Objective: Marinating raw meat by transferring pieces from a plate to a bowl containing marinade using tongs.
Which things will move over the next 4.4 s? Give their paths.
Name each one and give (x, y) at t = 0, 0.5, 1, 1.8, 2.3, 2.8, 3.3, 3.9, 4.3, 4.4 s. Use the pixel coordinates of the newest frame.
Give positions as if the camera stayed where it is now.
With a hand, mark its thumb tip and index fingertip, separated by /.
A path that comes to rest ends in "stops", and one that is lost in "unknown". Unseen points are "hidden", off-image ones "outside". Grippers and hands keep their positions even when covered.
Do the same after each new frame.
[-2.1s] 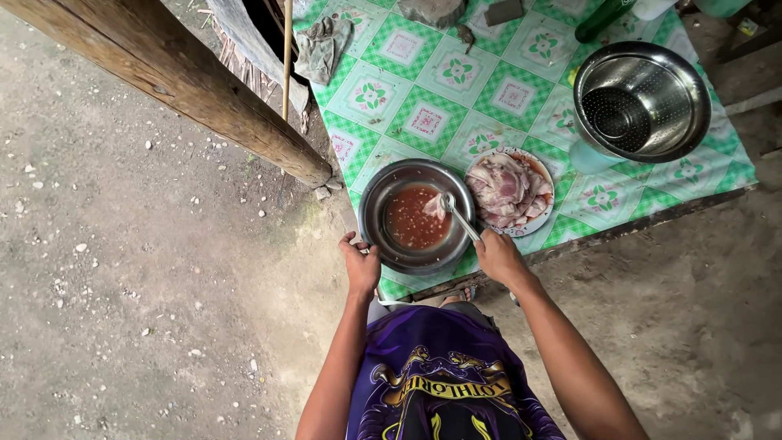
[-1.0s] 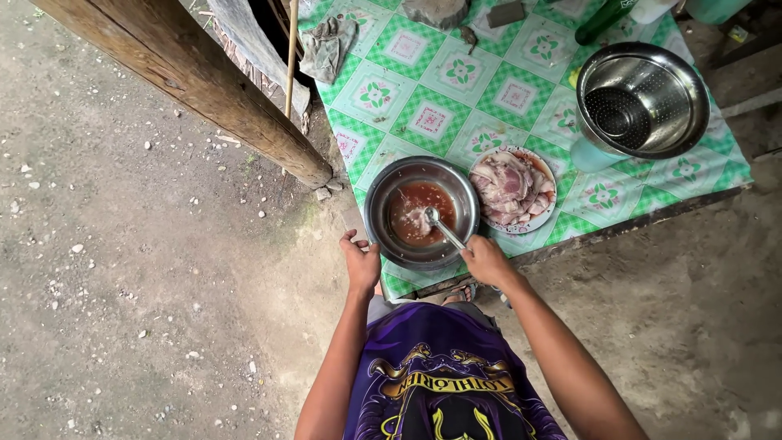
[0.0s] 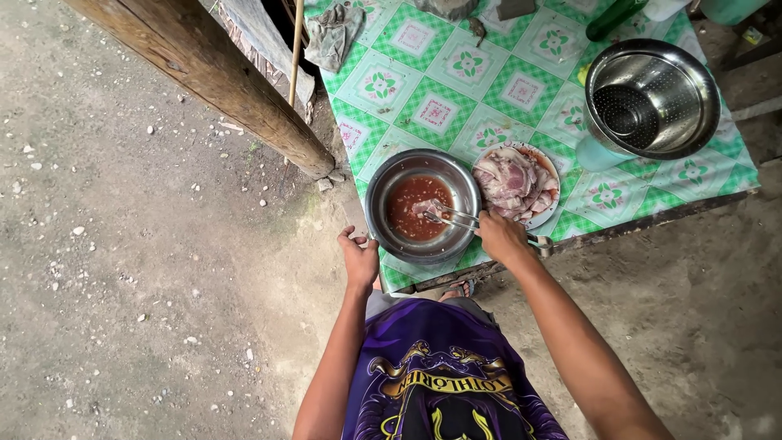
metal tongs: (472, 224) (473, 225) (467, 230) (460, 224) (441, 239) (466, 228) (476, 231) (529, 223) (532, 236) (533, 235)
pink and white meat slice: (426, 210) (423, 216) (419, 221) (424, 197) (394, 220) (417, 214) (432, 200) (501, 188) stops
right hand: (481, 232)/(488, 230) (478, 233)/(489, 240) (469, 233)/(477, 236) (466, 228)/(468, 217) (447, 244)/(453, 247) (471, 234)/(479, 242) (482, 239)/(489, 246) (533, 234)/(533, 242) (533, 241)/(532, 251) (534, 242)/(533, 253)

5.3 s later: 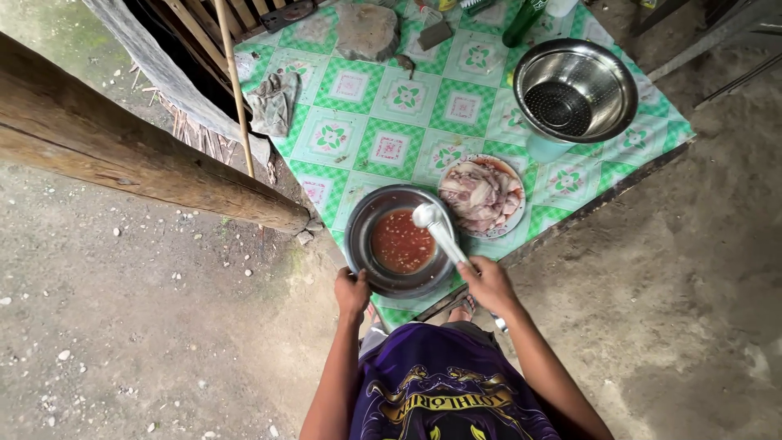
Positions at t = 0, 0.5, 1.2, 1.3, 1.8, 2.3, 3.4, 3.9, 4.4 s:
metal tongs: (459, 260) (440, 266) (492, 265) (501, 255) (512, 244) (502, 238) (508, 240) (466, 246) (450, 239)
steel bowl of marinade: (401, 241) (393, 234) (387, 224) (389, 224) (395, 227) stops
pale pink meat slice: hidden hidden hidden hidden hidden (476, 185) (477, 184) (417, 202) (416, 200)
left hand: (363, 270)/(357, 271) (360, 255)/(355, 264) (354, 265)/(346, 260) (354, 267)/(344, 262) (364, 276)/(351, 275) (366, 276)/(352, 276) (366, 275)/(354, 273) (358, 279)/(349, 274) (338, 286)/(328, 282)
right hand: (459, 265)/(463, 265) (436, 269)/(441, 274) (490, 263)/(486, 266) (497, 252)/(493, 258) (508, 240)/(506, 246) (500, 233)/(497, 241) (501, 237)/(503, 243) (458, 244)/(462, 248) (443, 235)/(448, 244)

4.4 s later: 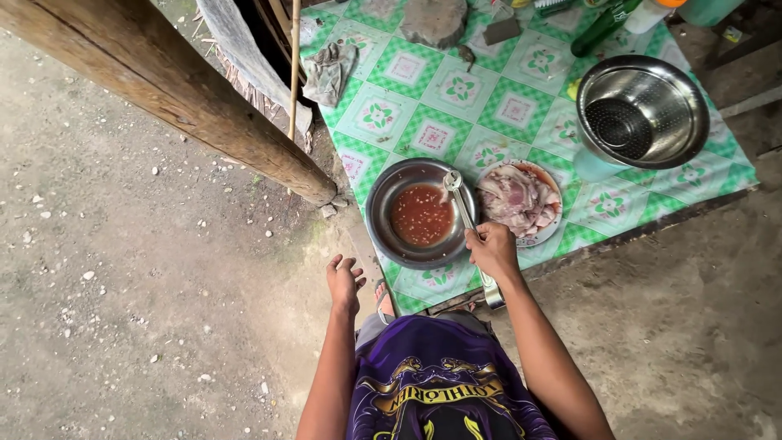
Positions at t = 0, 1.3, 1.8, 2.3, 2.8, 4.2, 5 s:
metal tongs: (472, 236) (442, 230) (445, 228) (445, 229) (447, 227) (446, 219) (466, 226)
pale pink meat slice: (446, 191) (409, 202) (414, 199) stops
left hand: (350, 260)/(341, 255) (345, 262)/(333, 255) (350, 266)/(337, 259) (355, 266)/(342, 260) (357, 266)/(344, 261) (359, 267)/(342, 261) (369, 264)/(348, 256)
right hand: (466, 231)/(469, 240) (444, 241)/(447, 243) (447, 237)/(450, 243) (447, 238)/(452, 246) (449, 236)/(454, 236) (446, 226)/(450, 221) (464, 228)/(465, 224)

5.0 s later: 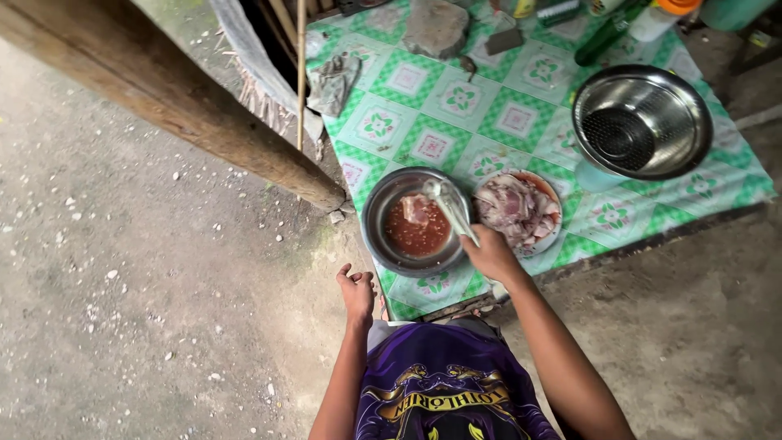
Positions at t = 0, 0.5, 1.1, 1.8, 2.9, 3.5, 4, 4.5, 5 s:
metal tongs: (466, 236) (533, 276) (523, 273) (528, 266) (536, 262) (542, 260) (553, 270) (558, 265) (559, 266)
left hand: (369, 274)/(349, 265) (366, 257)/(351, 250) (373, 259)/(357, 247) stops
right hand: (463, 237)/(465, 234) (533, 275)/(526, 277) (525, 272)/(515, 277) (528, 266)/(525, 269) (536, 263)/(533, 267) (542, 262)/(539, 266) (551, 270)/(547, 276) (557, 264)/(562, 267) (543, 268)/(557, 259)

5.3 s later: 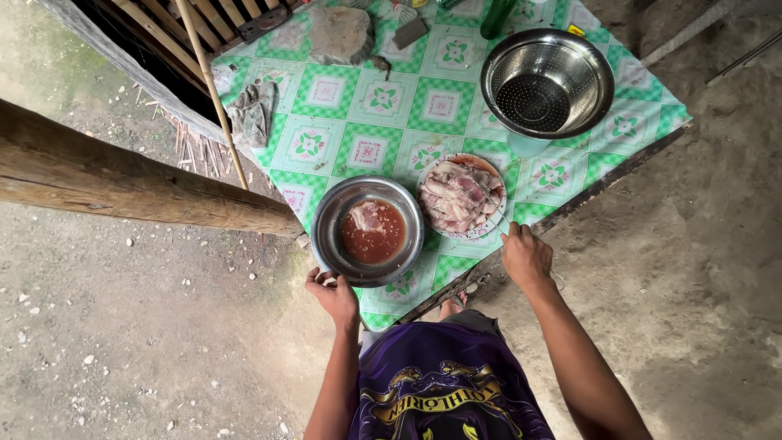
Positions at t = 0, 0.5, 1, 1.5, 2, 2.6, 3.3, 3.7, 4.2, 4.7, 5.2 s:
metal tongs: (517, 231) (515, 230) (505, 227) (430, 244) (396, 240) (404, 242) (413, 237) (400, 252) (400, 248) (402, 250) (408, 249)
dark pink meat slice: (473, 188) (475, 188) (468, 181) (383, 224) (351, 224) (358, 226) (359, 220) (361, 225) (364, 228) (364, 232) (364, 236)
left hand: (341, 276)/(318, 268) (341, 276)/(318, 269) (339, 277)/(316, 269) (340, 281)/(318, 273) (355, 283)/(341, 274) (356, 284)/(342, 276) (354, 280)/(341, 271) (355, 254)/(337, 245) (365, 251)/(352, 243) (366, 252)/(353, 244) (363, 261)/(347, 256)
right hand: (502, 237)/(515, 229) (512, 249)/(519, 235) (506, 231)/(506, 233) (438, 252)/(444, 256) (408, 250)/(406, 239) (402, 248)/(406, 239) (417, 249)/(420, 223) (408, 269)/(402, 243) (410, 269)/(407, 244) (412, 271)/(411, 245) (416, 265)/(409, 242)

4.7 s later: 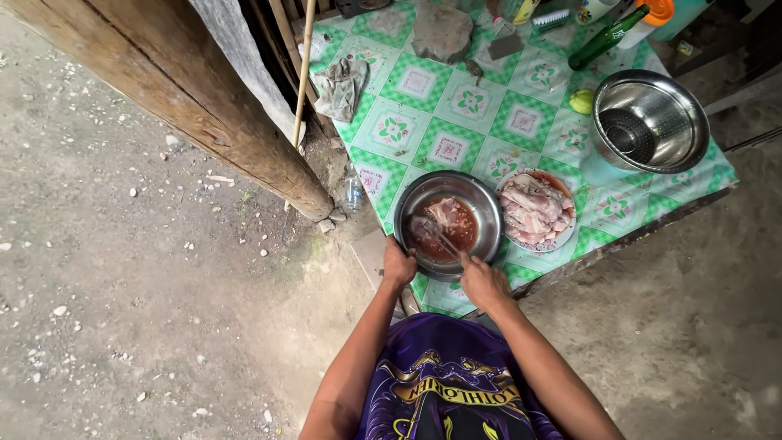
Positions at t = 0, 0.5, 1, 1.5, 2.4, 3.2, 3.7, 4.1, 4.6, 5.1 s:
metal tongs: (457, 253) (462, 253) (507, 251) (557, 258) (561, 235) (573, 236) (585, 239) (567, 246) (518, 254) (506, 246)
steel bowl of marinade: (448, 225) (443, 225) (437, 223) (443, 218) (439, 219) (429, 220) (430, 223) stops
small pale meat slice: hidden hidden hidden hidden (533, 195) (539, 194) (551, 189) (531, 196) (470, 226) (460, 224)
left hand: (410, 250)/(397, 239) (407, 258)/(390, 250) (405, 266)/(379, 260) (447, 264)/(425, 248) (453, 266)/(433, 245) (445, 263)/(425, 242) (432, 256)/(410, 236) (406, 258)/(387, 243) (388, 269)/(365, 256) (395, 269)/(371, 257)
right hand: (466, 274)/(465, 250) (469, 270)/(463, 247) (510, 266)/(512, 248) (556, 259)/(554, 258) (561, 235)/(560, 243) (576, 240)/(579, 241) (588, 243)/(590, 245) (573, 254)/(573, 254) (523, 259)/(526, 259) (512, 252)/(514, 247)

